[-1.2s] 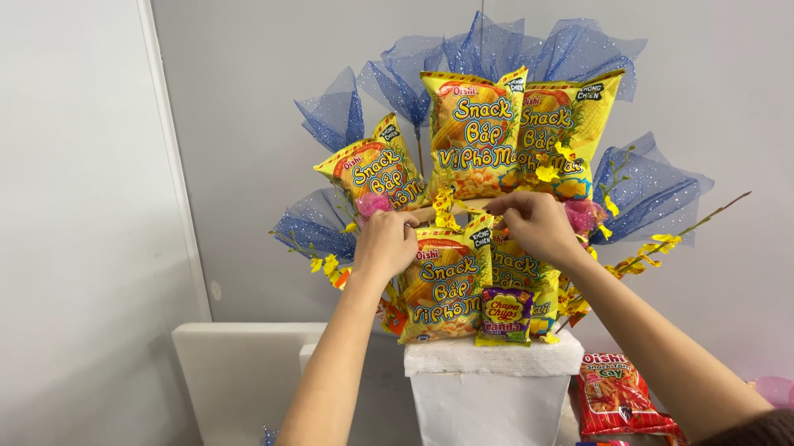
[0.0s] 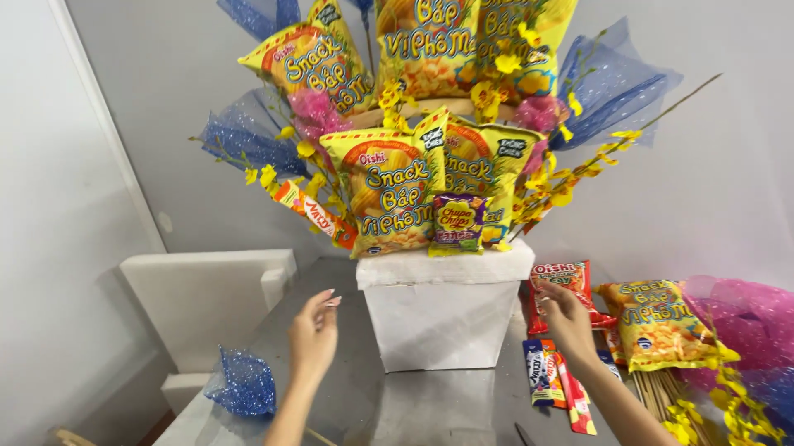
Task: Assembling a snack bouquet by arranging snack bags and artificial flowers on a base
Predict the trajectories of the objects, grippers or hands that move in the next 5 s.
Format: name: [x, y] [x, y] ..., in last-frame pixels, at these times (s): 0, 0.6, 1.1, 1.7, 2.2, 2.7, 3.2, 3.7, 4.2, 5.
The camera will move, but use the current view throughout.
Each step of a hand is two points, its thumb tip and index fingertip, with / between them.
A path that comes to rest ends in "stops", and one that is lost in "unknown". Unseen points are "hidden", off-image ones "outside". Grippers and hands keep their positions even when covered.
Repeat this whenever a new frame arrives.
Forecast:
snack bouquet in white box: [434, 155] [441, 157] [437, 137] [431, 105] stops
left hand: [330, 307]/[334, 290] [387, 291]/[376, 272] unknown
right hand: [545, 301]/[538, 284] [555, 281]/[542, 272] unknown

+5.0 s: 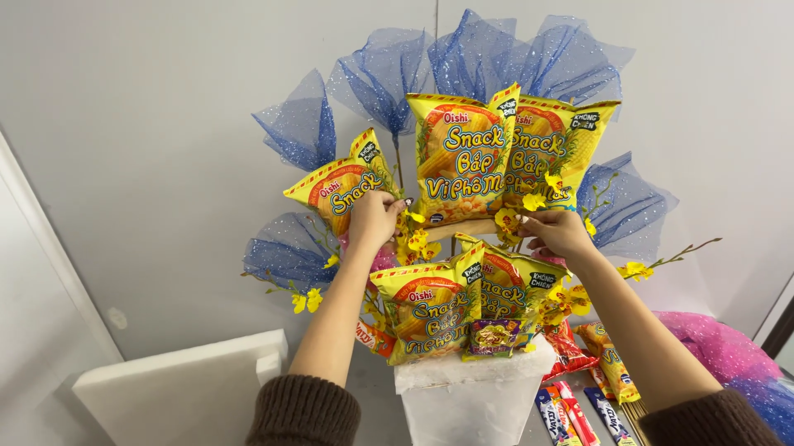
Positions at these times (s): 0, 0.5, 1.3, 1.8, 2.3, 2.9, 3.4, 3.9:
left hand: [402, 204]/[400, 208] [397, 205]/[384, 202] [361, 322]/[363, 333] [394, 409]/[381, 382] [405, 417]/[392, 383] [409, 414]/[388, 385] outside/[466, 442] outside
right hand: [522, 222]/[524, 220] [539, 223]/[540, 220] [575, 327]/[561, 361] [538, 402]/[537, 368] [531, 393]/[528, 387] [532, 404]/[536, 369] outside outside

